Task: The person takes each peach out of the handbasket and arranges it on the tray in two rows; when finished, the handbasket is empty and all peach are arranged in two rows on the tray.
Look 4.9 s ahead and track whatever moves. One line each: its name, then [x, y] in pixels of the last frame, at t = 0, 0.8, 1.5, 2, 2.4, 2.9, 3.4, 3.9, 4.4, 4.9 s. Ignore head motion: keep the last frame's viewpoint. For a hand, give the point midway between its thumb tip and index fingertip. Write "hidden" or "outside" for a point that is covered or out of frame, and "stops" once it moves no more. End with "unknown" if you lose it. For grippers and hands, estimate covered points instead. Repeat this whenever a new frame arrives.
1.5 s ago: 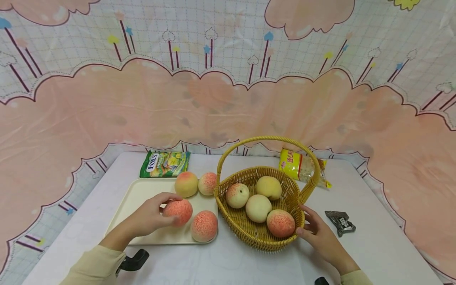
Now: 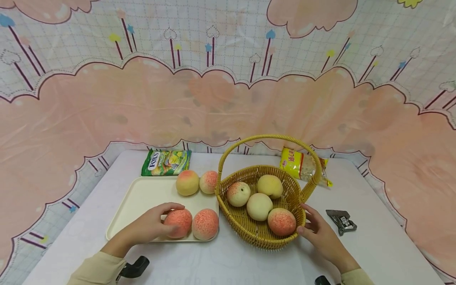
left hand: [179, 218] [184, 205] [238, 203] [265, 205] [275, 208] [279, 214] [280, 219] [279, 221] [277, 219] [271, 213]

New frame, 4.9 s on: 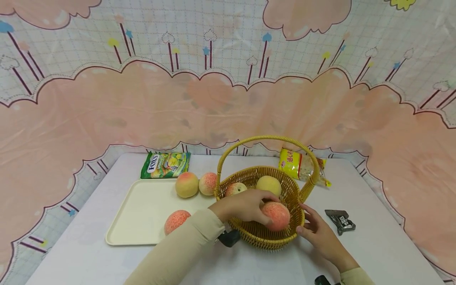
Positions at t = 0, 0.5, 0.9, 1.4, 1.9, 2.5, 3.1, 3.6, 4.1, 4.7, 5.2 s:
red speckled peach: [275, 216] [258, 209] [231, 196] [201, 190] [177, 187] [163, 178] [160, 178] [161, 181] [163, 185] stops
left hand: [270, 213] [252, 204] [226, 190] [196, 187] [171, 184] [157, 174] [153, 174] [155, 177] [158, 182] [159, 181] [157, 176]

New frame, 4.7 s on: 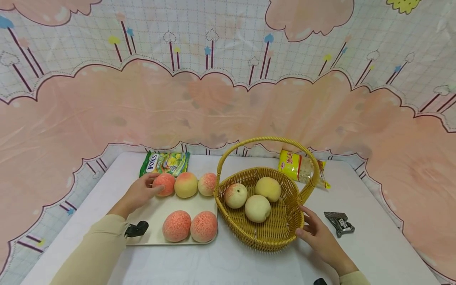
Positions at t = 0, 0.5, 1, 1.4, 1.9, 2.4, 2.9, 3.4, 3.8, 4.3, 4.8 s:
pale peach with pink blush: [257, 208] [257, 208] [257, 208] [257, 208] [257, 208] [257, 208] [260, 210] [263, 215] [262, 219] stops
left hand: [158, 181] [156, 176] [171, 182] [198, 200] [235, 206] [253, 202] [258, 207] [262, 209] [258, 213] [260, 216] [262, 218]

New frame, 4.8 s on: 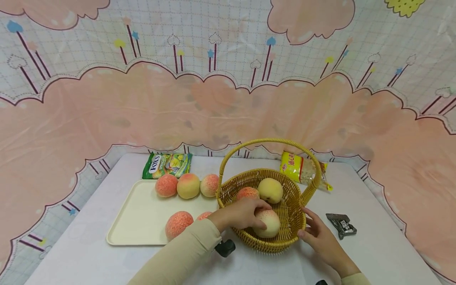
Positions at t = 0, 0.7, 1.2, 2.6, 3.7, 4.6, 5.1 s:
pale peach with pink blush: [266, 223] [267, 219] [250, 210] [168, 203] [147, 222] [150, 226] [150, 227]
left hand: [264, 219] [265, 215] [250, 207] [164, 196] [144, 216] [147, 222] [146, 222]

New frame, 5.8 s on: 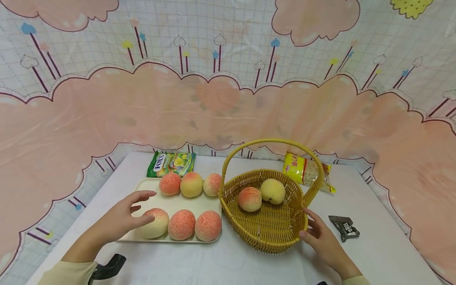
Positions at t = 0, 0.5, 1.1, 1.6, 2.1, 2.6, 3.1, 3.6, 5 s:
left hand: [152, 203] [200, 202] [247, 200] [257, 195] [254, 193] [253, 195] stops

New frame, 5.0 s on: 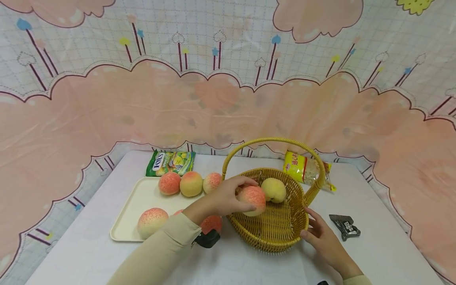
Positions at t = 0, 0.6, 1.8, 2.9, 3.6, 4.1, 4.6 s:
red and cream peach: [252, 200] [224, 198] [145, 197] [121, 220] [124, 224] stops
left hand: [253, 196] [225, 193] [147, 189] [121, 212] [125, 217] [125, 214] [137, 203]

